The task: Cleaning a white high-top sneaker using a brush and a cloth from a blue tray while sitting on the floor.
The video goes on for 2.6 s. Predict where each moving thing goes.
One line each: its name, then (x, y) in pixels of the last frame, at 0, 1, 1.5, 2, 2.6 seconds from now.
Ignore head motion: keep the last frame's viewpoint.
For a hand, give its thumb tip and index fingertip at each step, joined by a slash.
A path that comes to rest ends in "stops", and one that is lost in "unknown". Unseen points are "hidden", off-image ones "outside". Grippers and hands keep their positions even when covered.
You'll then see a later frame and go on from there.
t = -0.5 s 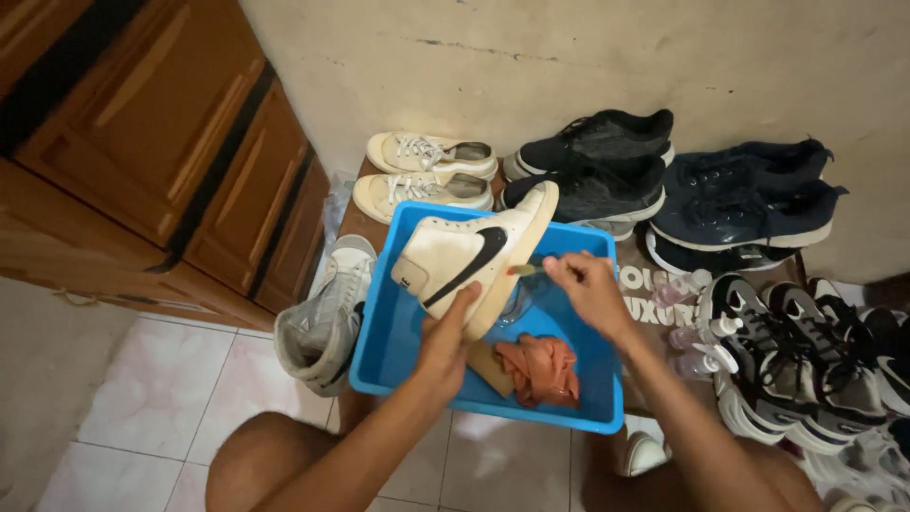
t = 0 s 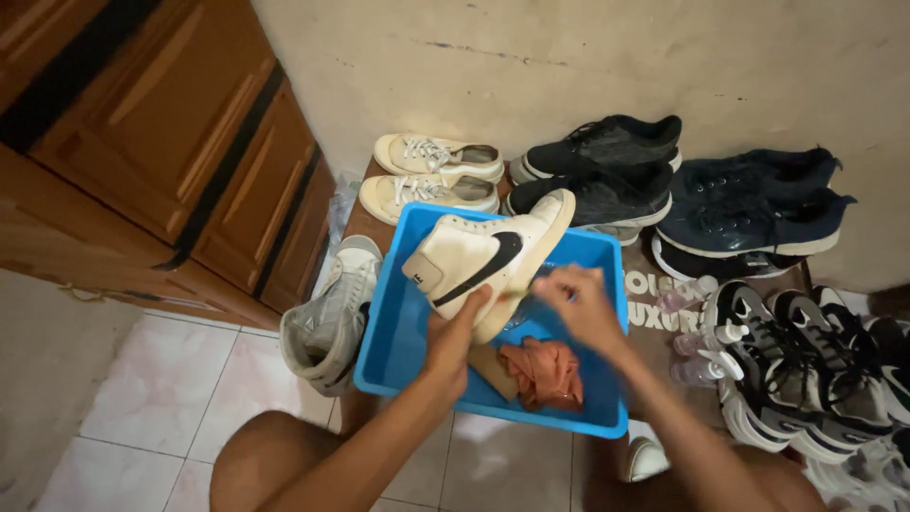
small cleaning brush: (537, 289) (545, 285) (525, 318) (547, 279) (550, 275)
right hand: (530, 282)/(556, 305) (546, 277)/(568, 294) (511, 312)/(535, 321) (551, 275)/(567, 292) (555, 271)/(569, 291)

